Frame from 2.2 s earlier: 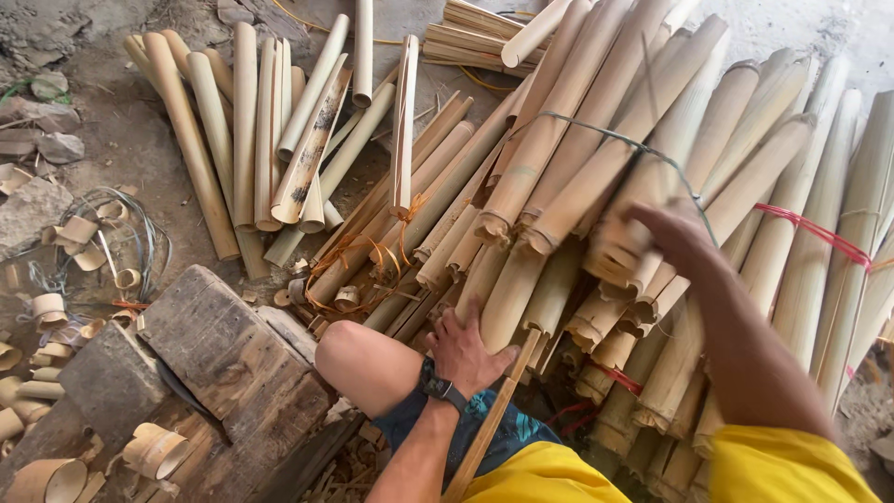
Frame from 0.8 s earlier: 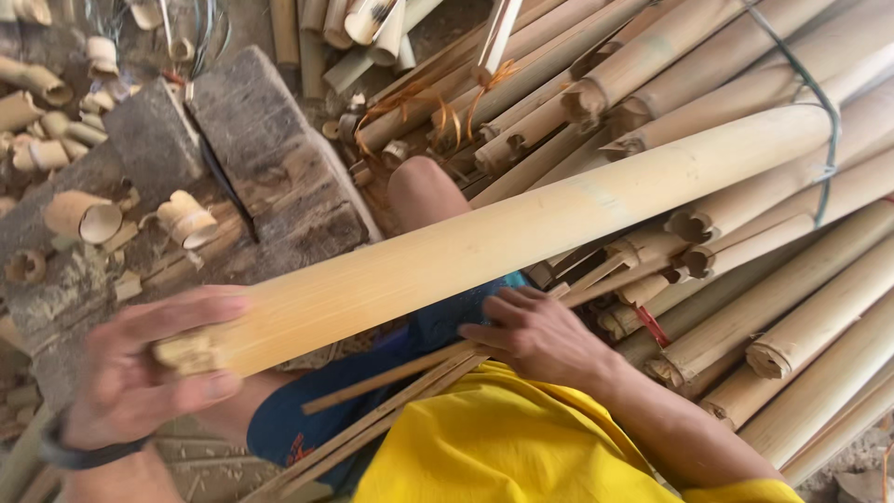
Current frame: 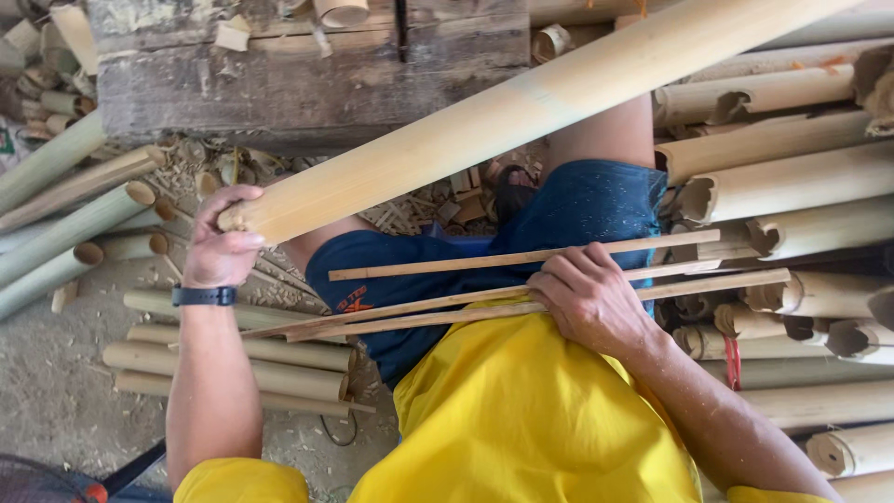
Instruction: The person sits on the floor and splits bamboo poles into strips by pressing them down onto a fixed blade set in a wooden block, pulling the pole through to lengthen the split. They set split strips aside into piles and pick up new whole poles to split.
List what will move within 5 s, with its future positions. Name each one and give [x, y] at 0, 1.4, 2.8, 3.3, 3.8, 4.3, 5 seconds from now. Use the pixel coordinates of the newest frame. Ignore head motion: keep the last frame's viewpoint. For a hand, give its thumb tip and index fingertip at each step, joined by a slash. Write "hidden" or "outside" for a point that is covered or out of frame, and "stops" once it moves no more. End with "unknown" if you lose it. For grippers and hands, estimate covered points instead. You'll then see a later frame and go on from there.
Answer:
thick pale bamboo pole: [538, 105] [528, 110] outside [557, 103] [575, 99] [572, 108] [645, 10]
thin bamboo measuring stick: [524, 257] [544, 84] hidden [553, 200] [511, 245] [548, 155] [641, 5]
long thin bamboo strip: [489, 295] [489, 295] [489, 295] [500, 234] [507, 181] stops
long thin bamboo strip: [510, 310] [510, 310] [510, 310] [510, 310] [482, 287] [460, 283] [460, 283]
left hand: [258, 236]/[254, 188] [275, 221]/[263, 200] [453, 84]/outside [292, 199]/[281, 139] [300, 210]/[291, 151] [306, 230]/[286, 182] [361, 123]/[311, 50]
right hand: [537, 297]/[537, 286] [548, 128]/[537, 76] [711, 24]/outside [514, 218]/[524, 193] [519, 284]/[524, 256] [574, 156]/[558, 145] [654, 61]/outside

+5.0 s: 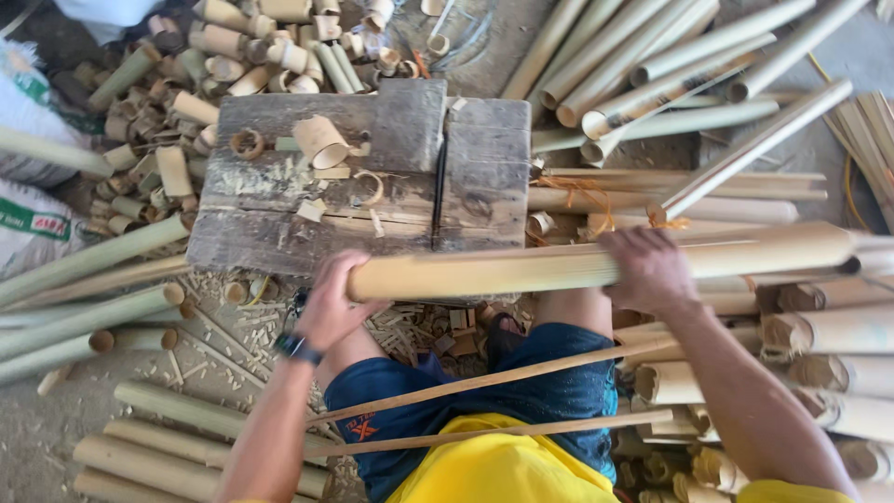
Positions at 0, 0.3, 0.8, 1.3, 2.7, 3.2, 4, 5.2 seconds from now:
thick pale bamboo pole: [594, 265] [628, 230] [610, 211] [610, 207] [636, 220] [539, 234] [550, 265] [580, 204]
thin bamboo measuring stick: [594, 251] [580, 205] [550, 190] hidden hidden [550, 202] [525, 262] [577, 185]
jagged bamboo end piece: hidden hidden hidden hidden [398, 190] [124, 53] hidden hidden
left hand: [393, 303]/[369, 254] [419, 215]/[413, 189] [410, 173]/[406, 185] [414, 165]/[410, 177] [374, 123]/[377, 163] [430, 242]/[398, 185] [383, 266]/[364, 269] [398, 185]/[374, 155]
right hand: [604, 287]/[600, 240] [632, 255]/[637, 211] [609, 234]/[632, 192] [614, 242]/[633, 196] [625, 235]/[651, 206] [596, 263]/[618, 216] [548, 271]/[522, 273] [609, 255]/[632, 199]

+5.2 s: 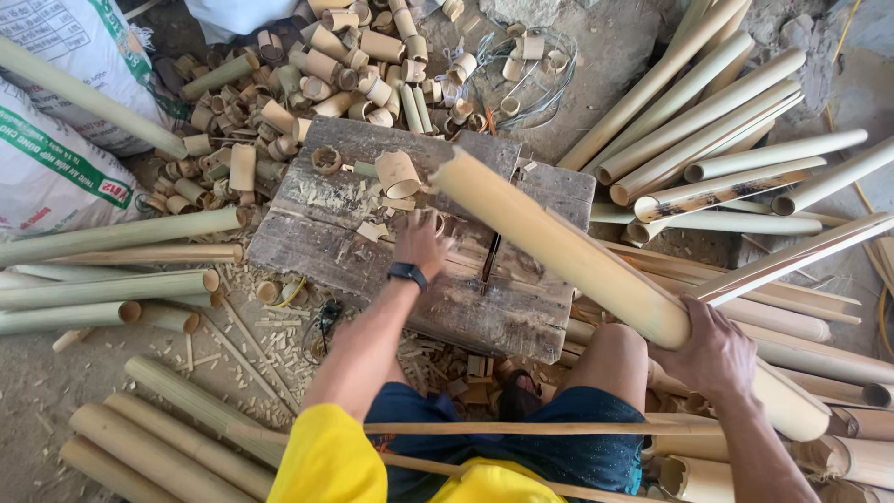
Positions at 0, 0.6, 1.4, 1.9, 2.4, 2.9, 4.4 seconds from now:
thick pale bamboo pole: [629, 291] [632, 326] [615, 295] [604, 289] [608, 289] [639, 286] hidden
thin bamboo measuring stick: [629, 272] hidden hidden hidden hidden hidden outside
left hand: [458, 236]/[442, 205] [472, 245]/[467, 193] [474, 263]/[463, 232] [473, 213]/[459, 222] [478, 218]/[463, 224] [481, 183]/[461, 221] [519, 468]/[523, 439]
right hand: [650, 346]/[681, 298] [646, 357]/[660, 309] [625, 330]/[641, 280] [614, 323]/[655, 282] [618, 324]/[652, 293] [622, 291]/[655, 285] outside

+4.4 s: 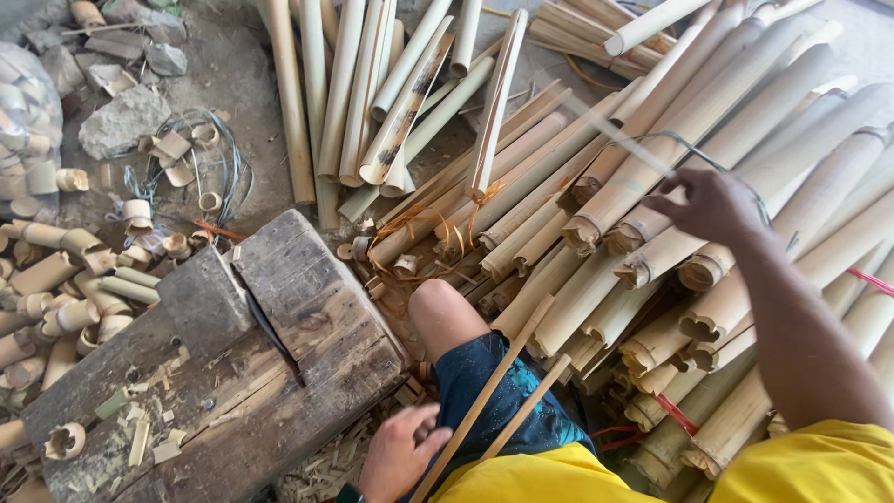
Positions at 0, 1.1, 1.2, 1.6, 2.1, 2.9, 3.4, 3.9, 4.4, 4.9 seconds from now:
slim tan bamboo pole: hidden [554, 319] [544, 323] [521, 253] [408, 234] [400, 227] [394, 221] [396, 216] [426, 252] [425, 258]
thin bamboo measuring stick: [629, 144] [551, 305] [538, 312] [495, 254] hidden hidden hidden hidden hidden hidden
small tan bamboo end piece: hidden hidden hidden hidden hidden hidden hidden [257, 321] [320, 390] outside
left hand: [443, 432]/[434, 407] [389, 420]/[387, 381] [381, 432]/[376, 394] [361, 357]/[344, 338] [365, 292]/[329, 264] [372, 261]/[321, 247] [367, 258]/[326, 243] [371, 260]/[330, 240] [315, 404]/[291, 379] [112, 422]/outside
right hand: [645, 204]/[665, 195] [576, 311]/[569, 296] [563, 324]/[555, 296] [508, 276]/[480, 248] [414, 254]/[398, 223] [407, 245]/[415, 205] [399, 231]/[428, 207] [365, 222]/[411, 211] [423, 253]/[458, 237] [425, 249]/[447, 241]

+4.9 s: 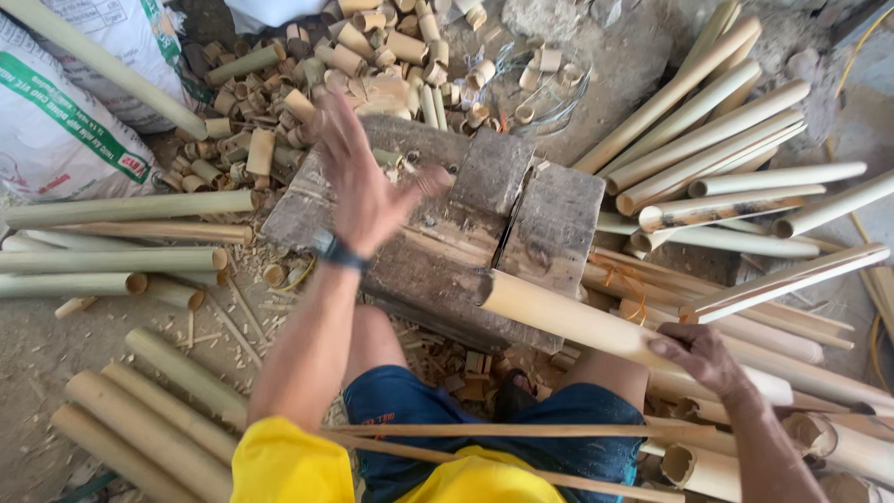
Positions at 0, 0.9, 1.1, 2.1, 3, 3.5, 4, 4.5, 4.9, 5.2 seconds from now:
slim tan bamboo pole: [636, 342] [585, 329] [588, 331] [587, 290] [619, 304] [620, 292] [618, 284] [617, 281] [621, 273] [628, 273]
thin bamboo measuring stick: hidden [562, 309] [568, 320] hidden [583, 282] [589, 271] [626, 277] [625, 275] hidden hidden
left hand: [457, 223]/[393, 123] [460, 283]/[438, 265] [457, 291]/[436, 272] [579, 279]/[573, 233] [478, 256]/[484, 233] [482, 252]/[485, 229] [484, 240]/[487, 214] [491, 253]/[488, 223] [498, 235]/[491, 214] [499, 221]/[491, 211]
right hand: [652, 342]/[662, 352] [580, 334]/[584, 313] [571, 354]/[574, 350] [628, 350]/[605, 303] [633, 321]/[635, 302] [641, 312]/[637, 295] [631, 308]/[657, 281] [626, 316]/[657, 295] [629, 295]/[658, 281] [629, 281]/[654, 284]

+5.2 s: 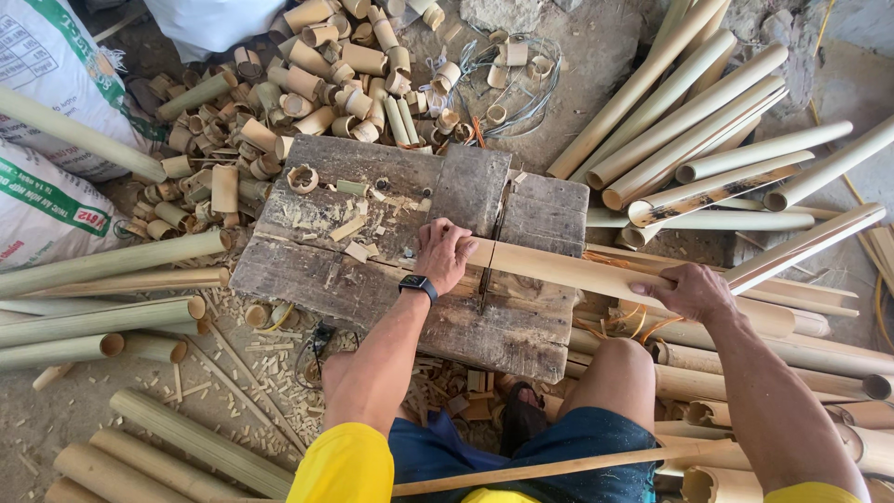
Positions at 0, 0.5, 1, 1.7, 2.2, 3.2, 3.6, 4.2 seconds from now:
slim tan bamboo pole: [622, 281] [612, 280] [618, 284] [623, 280] [677, 334] [615, 392] [716, 374] hidden
thin bamboo measuring stick: hidden hidden hidden hidden hidden [706, 380] outside outside
left hand: [480, 240]/[470, 230] [480, 233]/[466, 230] [483, 257]/[469, 227] [589, 283]/[586, 249] [547, 347]/[551, 313] [492, 444]/[497, 396] [667, 421]/[647, 356] [816, 495]/[806, 433]
right hand: [624, 289]/[650, 285] [614, 272]/[640, 300] [618, 271]/[646, 307] [623, 264]/[655, 310] [654, 355]/[664, 322] outside outside outside

